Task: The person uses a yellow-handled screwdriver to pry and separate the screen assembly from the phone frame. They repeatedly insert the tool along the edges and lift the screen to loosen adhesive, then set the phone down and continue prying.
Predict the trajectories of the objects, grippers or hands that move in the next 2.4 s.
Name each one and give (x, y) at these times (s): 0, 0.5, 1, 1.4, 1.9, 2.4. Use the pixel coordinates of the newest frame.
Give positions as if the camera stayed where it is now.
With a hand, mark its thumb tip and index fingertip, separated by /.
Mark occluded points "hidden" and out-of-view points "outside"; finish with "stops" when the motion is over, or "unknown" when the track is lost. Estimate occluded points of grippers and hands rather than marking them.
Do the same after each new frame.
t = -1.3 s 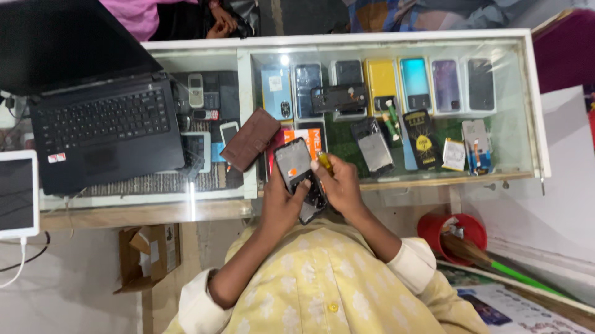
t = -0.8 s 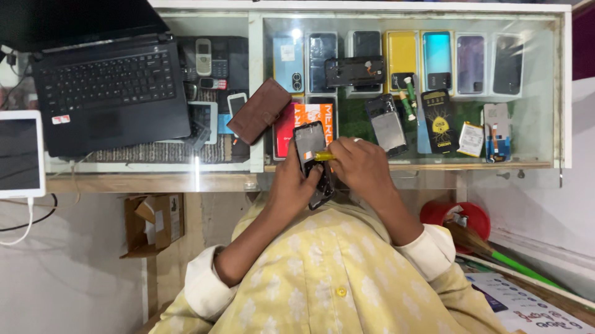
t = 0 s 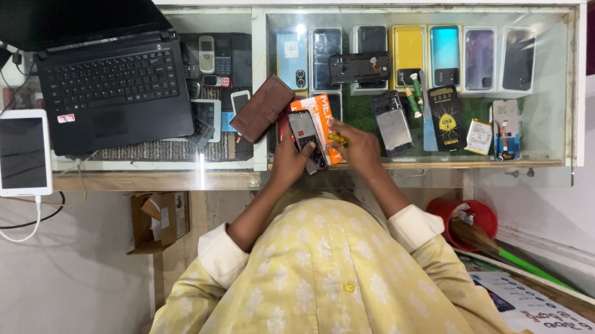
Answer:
opened black phone: (308, 142) (314, 133) stops
yellow-handled screwdriver: (337, 139) (378, 140) (349, 162) (343, 168) (339, 170) (337, 164)
left hand: (312, 144)/(297, 124) (317, 133)/(300, 115) stops
right hand: (328, 143)/(331, 124) (381, 129)/(363, 137) (341, 157)/(342, 149) (335, 159)/(340, 154) (331, 162)/(336, 155) (329, 160)/(333, 151)

